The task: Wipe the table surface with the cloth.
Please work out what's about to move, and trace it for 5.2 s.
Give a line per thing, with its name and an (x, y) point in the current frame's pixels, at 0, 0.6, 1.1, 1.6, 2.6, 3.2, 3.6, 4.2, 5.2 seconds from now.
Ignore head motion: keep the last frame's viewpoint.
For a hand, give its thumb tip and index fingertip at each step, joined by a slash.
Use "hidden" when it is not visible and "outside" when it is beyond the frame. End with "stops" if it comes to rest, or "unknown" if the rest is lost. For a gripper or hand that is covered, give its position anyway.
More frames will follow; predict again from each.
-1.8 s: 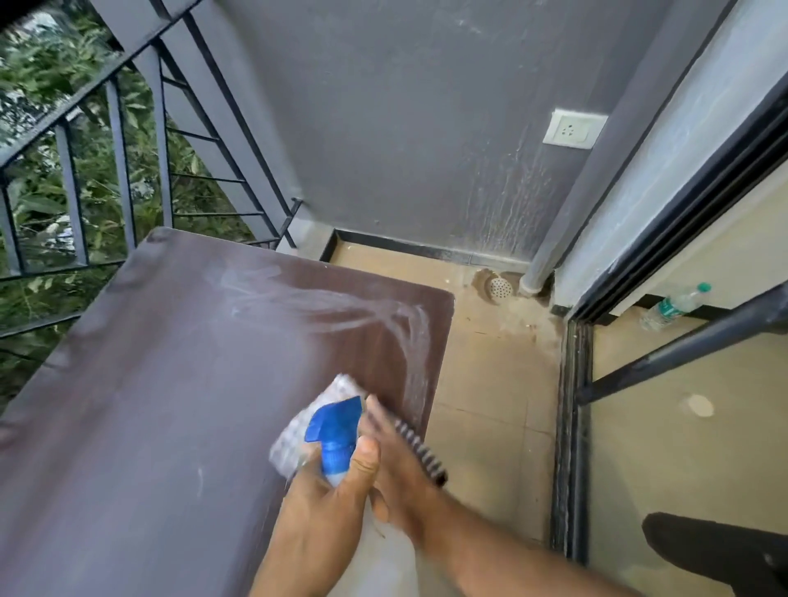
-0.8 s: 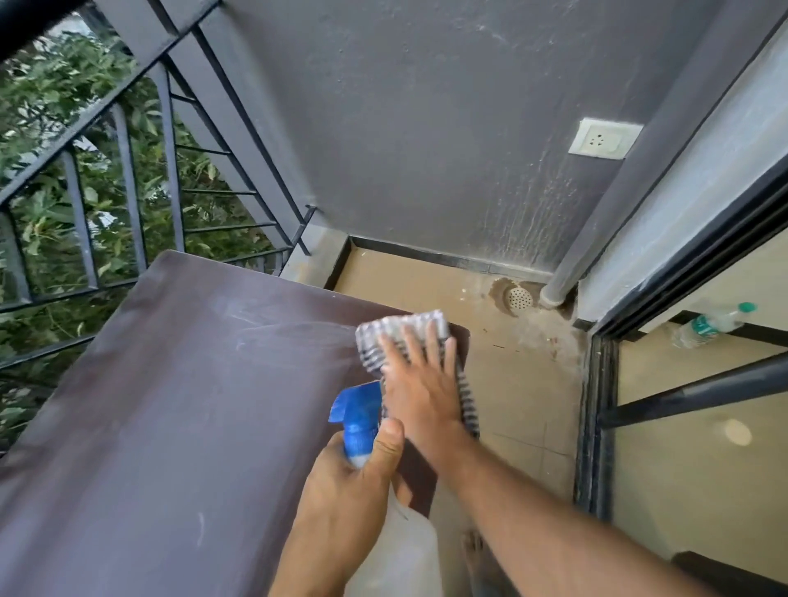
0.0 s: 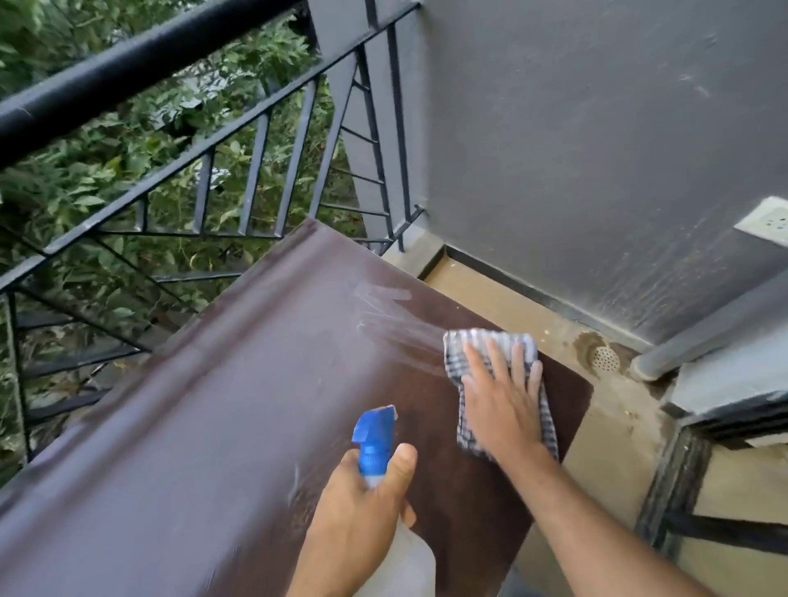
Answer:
spray bottle with blue nozzle: (394, 529) (390, 440) (359, 437) (329, 523) outside outside outside outside outside
checkered cloth: (496, 382) (472, 413) (389, 305) (415, 338) (299, 416) outside outside outside outside
left hand: (395, 440)/(395, 477) (384, 357)/(384, 403) (344, 355)/(350, 388) (312, 460)/(319, 483) outside outside outside outside outside
right hand: (470, 380)/(474, 349) (443, 442)/(431, 395) (367, 321)/(360, 292) (395, 352)/(383, 326) (285, 441)/(257, 425) outside outside outside outside

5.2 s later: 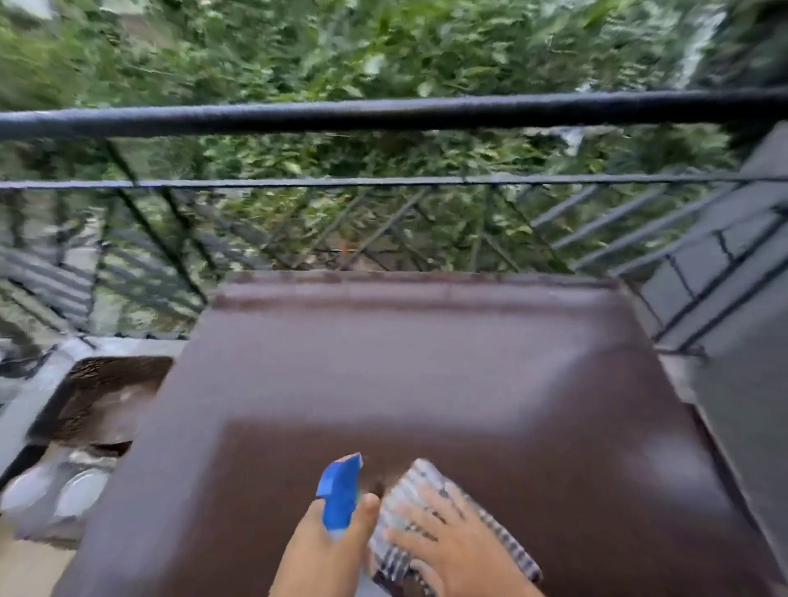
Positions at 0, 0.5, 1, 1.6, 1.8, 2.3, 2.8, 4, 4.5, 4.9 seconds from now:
spray bottle with blue nozzle: (341, 517) (609, 582) outside (467, 518) (406, 486) (297, 483) (232, 471) (10, 396) (59, 387) (76, 405)
checkered cloth: (443, 523) (556, 557) (683, 595) (531, 538) (525, 480) (384, 482) (367, 426) (128, 378) (139, 392) (157, 404)
left hand: (360, 486)/(356, 477) outside/(621, 577) outside (522, 492)/(505, 491) (439, 479)/(445, 458) (336, 488)/(340, 430) (248, 452)/(244, 396) outside/(20, 368) (57, 363)/(53, 374) (78, 387)/(79, 385)

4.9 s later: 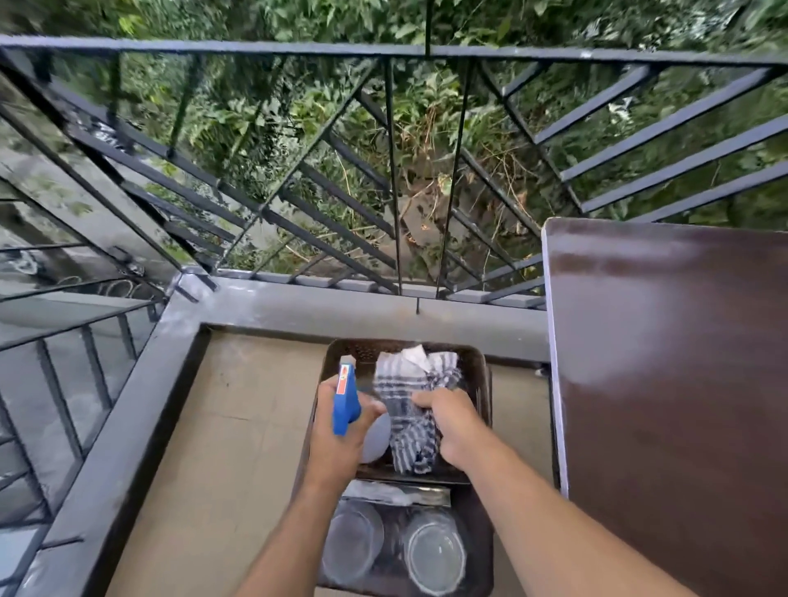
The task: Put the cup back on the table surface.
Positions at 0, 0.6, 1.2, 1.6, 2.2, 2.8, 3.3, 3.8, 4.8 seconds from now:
checkered cloth: (414, 404) (424, 409) (433, 418) stops
clear drinking glass: (351, 540) (351, 540) (351, 540) (349, 541) (341, 554) outside outside outside outside
clear faceted drinking glass: (435, 551) (435, 551) (435, 551) (436, 551) (431, 546) (594, 488) outside outside outside
left hand: (383, 404)/(361, 393) (384, 433)/(357, 402) (376, 564)/(316, 517) (394, 575)/(324, 525) (384, 577)/(336, 530) outside/(410, 594) outside outside outside
right hand: (410, 401)/(415, 400) (454, 414)/(465, 378) (502, 513)/(500, 510) (399, 590)/(473, 518) (400, 582)/(447, 517) (594, 587)/(644, 476) outside outside outside

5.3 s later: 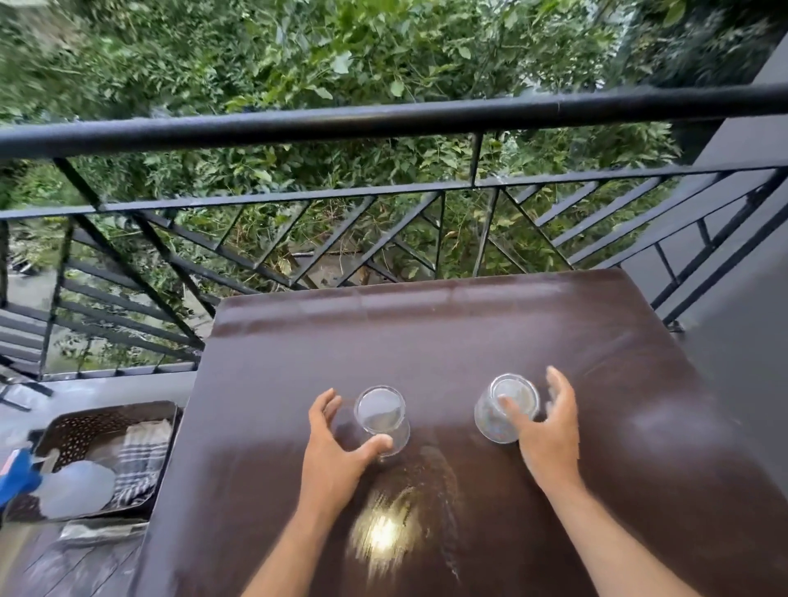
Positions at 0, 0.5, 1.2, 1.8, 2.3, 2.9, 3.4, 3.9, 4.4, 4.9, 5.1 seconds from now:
steel napkin holder: (103, 532) (103, 532) (103, 532) (103, 532) (96, 534) (51, 549) (70, 472) (237, 355) (401, 330) (458, 394) (454, 401)
left hand: (391, 445)/(340, 392) (257, 425)/(238, 401) (0, 536)/(2, 518) (3, 547)/(16, 531) (52, 559)/(53, 540) (11, 575)/(10, 557) (38, 503)/(16, 487) (208, 368)/(197, 348) (373, 320)/(379, 294) (460, 378)/(458, 357) (453, 393)/(456, 375)
right hand: (499, 399)/(544, 370) (406, 325)/(412, 328) (110, 450)/(121, 442) (131, 532)/(137, 509) (123, 545)/(150, 518) (96, 549)/(92, 522) (119, 476)/(108, 446) (270, 374)/(268, 339) (406, 356)/(415, 318) (450, 417)/(464, 392) (440, 425)/(458, 415)

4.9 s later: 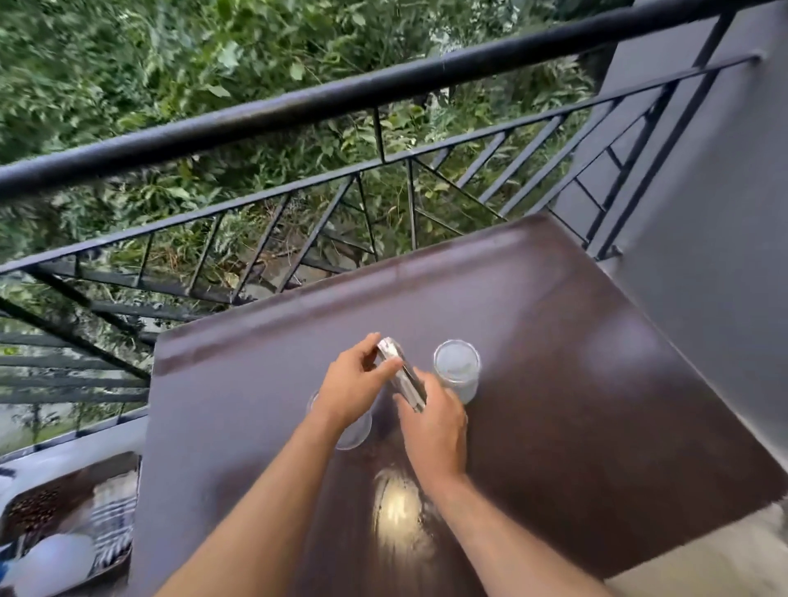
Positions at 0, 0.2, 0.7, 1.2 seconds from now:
steel napkin holder: (403, 373) (402, 380) (402, 390) (398, 397)
left hand: (399, 358)/(395, 339) (398, 373)/(399, 356) (392, 379)/(384, 354) (364, 421)/(313, 381)
right hand: (399, 397)/(409, 370) (394, 407)/(410, 392) (389, 420)/(413, 400) (390, 423)/(421, 407)

